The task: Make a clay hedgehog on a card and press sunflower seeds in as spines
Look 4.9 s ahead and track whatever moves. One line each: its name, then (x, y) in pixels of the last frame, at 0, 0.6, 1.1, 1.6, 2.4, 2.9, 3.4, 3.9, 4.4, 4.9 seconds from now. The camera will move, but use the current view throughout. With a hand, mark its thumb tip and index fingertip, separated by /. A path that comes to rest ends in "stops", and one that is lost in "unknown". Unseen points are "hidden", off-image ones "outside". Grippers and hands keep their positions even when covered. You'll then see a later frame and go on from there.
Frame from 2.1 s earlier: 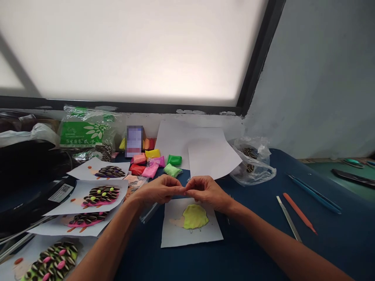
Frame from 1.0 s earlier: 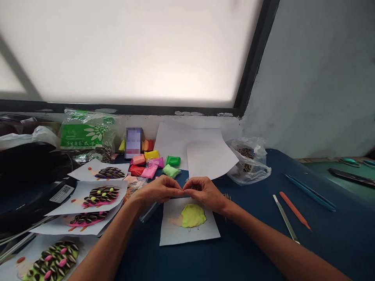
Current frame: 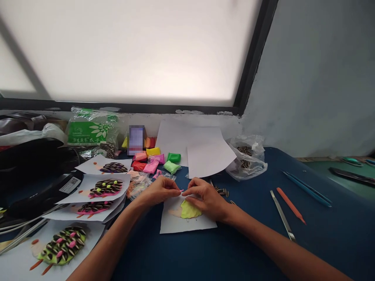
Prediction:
small piece of peach clay: (182, 192) (181, 197) (181, 198) (182, 200) (179, 202) stops
left hand: (185, 194)/(179, 197) (182, 198)/(178, 200) (182, 200)/(179, 202) (181, 201)/(180, 202) (175, 203)/(178, 200) stops

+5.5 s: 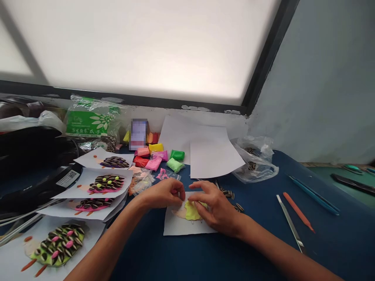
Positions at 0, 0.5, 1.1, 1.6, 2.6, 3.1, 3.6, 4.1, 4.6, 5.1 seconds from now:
right hand: (196, 202)/(187, 202) (197, 207)/(185, 203) (196, 210)/(183, 205) (200, 209)/(188, 204) (205, 204)/(192, 195) (202, 200)/(193, 199) (210, 202)/(197, 202) (211, 202)/(200, 202) (210, 205)/(195, 199) (209, 204)/(193, 195)

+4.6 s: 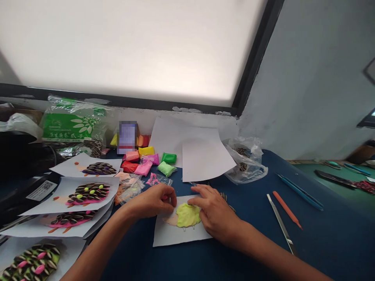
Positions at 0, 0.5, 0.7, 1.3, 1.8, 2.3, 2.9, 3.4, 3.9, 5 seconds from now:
left hand: (171, 210)/(174, 208) (171, 210)/(174, 206) (174, 199)/(175, 195) (184, 187)/(182, 180) (188, 187)/(179, 198) (192, 194)/(182, 202) (190, 193)/(181, 204) (182, 204)/(186, 204) (182, 206)/(188, 208) (180, 198)/(182, 202)
right hand: (202, 208)/(187, 203) (202, 208)/(185, 200) (201, 204)/(185, 195) (173, 195)/(174, 192) (179, 192)/(179, 191) (186, 195)/(183, 199) (188, 197)/(185, 198) (189, 203)/(187, 205) stops

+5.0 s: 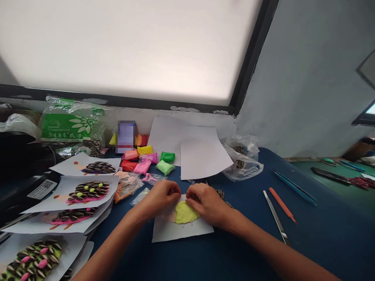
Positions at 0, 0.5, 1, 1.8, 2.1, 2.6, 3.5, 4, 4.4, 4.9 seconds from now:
left hand: (179, 195)/(181, 199) (175, 196)/(180, 197) (175, 196)/(181, 197) (177, 196)/(181, 197) (177, 196)/(181, 197) (176, 196)/(181, 196) (170, 193)/(173, 192) (169, 193)/(172, 197) (168, 197)/(172, 198) (169, 198)/(174, 198)
right hand: (189, 200)/(188, 203) (190, 201)/(184, 202) (191, 204)/(184, 203) (197, 206)/(189, 204) (193, 207)/(185, 199) (184, 218)/(178, 201) (180, 240)/(176, 208) (184, 232)/(180, 204) (185, 233)/(182, 211) (183, 225)/(177, 209)

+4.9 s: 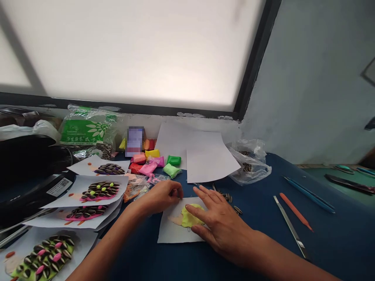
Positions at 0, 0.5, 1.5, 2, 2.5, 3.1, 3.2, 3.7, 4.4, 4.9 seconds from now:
right hand: (191, 228)/(185, 211) (192, 223)/(185, 205) (206, 238)/(199, 205) (197, 250)/(191, 213) (190, 267)/(181, 222) (184, 255)/(180, 219) (184, 252)/(181, 220) (198, 215)/(184, 217) (192, 216)/(184, 220) (194, 216)/(181, 213)

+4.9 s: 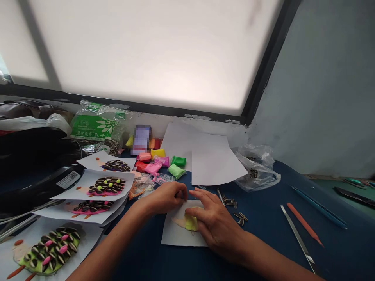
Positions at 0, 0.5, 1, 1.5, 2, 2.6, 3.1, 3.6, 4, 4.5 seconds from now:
right hand: (199, 220)/(186, 216) (197, 223)/(186, 220) (203, 220)/(190, 211) (203, 223)/(197, 207) (208, 234)/(204, 206) (213, 237)/(206, 218) (214, 233)/(207, 217) (213, 241)/(203, 226) (211, 244)/(201, 226) (210, 252)/(198, 229)

